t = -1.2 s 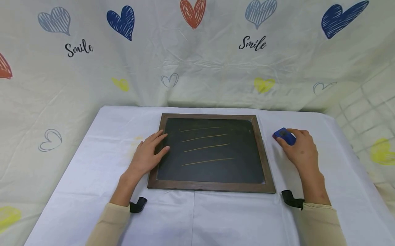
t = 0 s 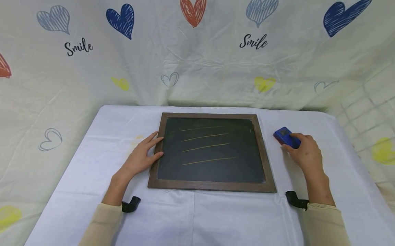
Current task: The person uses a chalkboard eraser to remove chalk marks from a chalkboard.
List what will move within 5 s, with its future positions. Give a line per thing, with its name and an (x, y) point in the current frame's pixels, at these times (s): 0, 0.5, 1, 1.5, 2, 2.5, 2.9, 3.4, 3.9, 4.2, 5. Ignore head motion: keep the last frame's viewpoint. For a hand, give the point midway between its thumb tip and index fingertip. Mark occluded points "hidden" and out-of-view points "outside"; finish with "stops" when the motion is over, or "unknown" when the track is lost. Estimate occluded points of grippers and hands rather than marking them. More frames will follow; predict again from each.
blue chalkboard eraser: (288, 139) (288, 138) (283, 137) (274, 138) (262, 142) (251, 147) (247, 150) (245, 152) (244, 153) (239, 153) (225, 154)
right hand: (295, 141) (295, 141) (289, 139) (279, 140) (267, 143) (257, 149) (252, 152) (250, 153) (248, 155) (244, 156) (230, 156)

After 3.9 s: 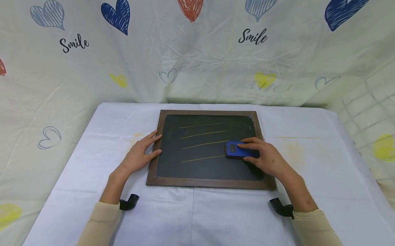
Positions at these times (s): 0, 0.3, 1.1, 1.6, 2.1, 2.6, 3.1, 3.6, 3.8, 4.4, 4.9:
blue chalkboard eraser: (243, 150) (238, 151) (224, 152) (215, 153) (205, 155) (192, 159) (181, 161) (181, 162) (182, 162) (191, 159) (208, 157)
right hand: (247, 153) (243, 153) (229, 154) (219, 156) (208, 158) (194, 161) (184, 164) (185, 165) (186, 165) (195, 162) (212, 160)

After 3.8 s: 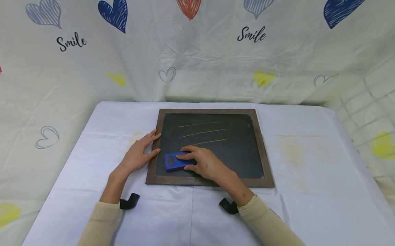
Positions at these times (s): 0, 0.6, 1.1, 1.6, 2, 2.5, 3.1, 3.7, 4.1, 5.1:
blue chalkboard eraser: (181, 161) (190, 158) (207, 156) (221, 154) (231, 152) (239, 151) (240, 151) (240, 151) (242, 143) (239, 139)
right hand: (185, 163) (195, 161) (211, 158) (226, 156) (236, 154) (244, 154) (244, 154) (246, 152) (248, 145) (245, 141)

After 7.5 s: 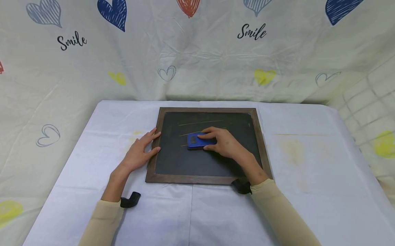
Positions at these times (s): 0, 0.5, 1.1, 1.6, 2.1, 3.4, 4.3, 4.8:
blue chalkboard eraser: (202, 140) (194, 142) (180, 147) (181, 147) (193, 143) (232, 138) (241, 139) (241, 138)
right hand: (206, 143) (197, 144) (184, 149) (185, 149) (197, 145) (238, 140) (246, 140) (247, 140)

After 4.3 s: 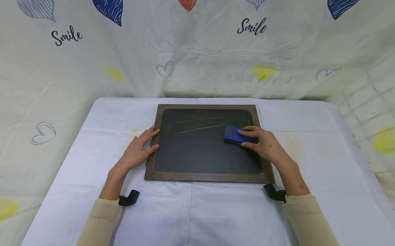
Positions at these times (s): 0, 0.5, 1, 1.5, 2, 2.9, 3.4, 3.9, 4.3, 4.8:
blue chalkboard eraser: (240, 136) (241, 136) (240, 135) (238, 130) (237, 127) (230, 126) (217, 125) (208, 127) (196, 128) (182, 131)
right hand: (246, 138) (246, 138) (245, 137) (244, 131) (242, 128) (234, 127) (221, 127) (212, 128) (199, 130) (185, 132)

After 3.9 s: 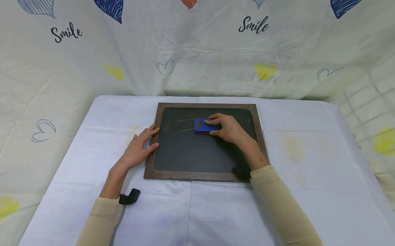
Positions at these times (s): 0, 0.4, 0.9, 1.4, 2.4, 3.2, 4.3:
blue chalkboard eraser: (208, 126) (196, 127) (182, 130) (179, 131) (188, 130) (213, 128) (237, 127)
right hand: (212, 127) (199, 128) (185, 131) (182, 132) (193, 131) (218, 130) (243, 129)

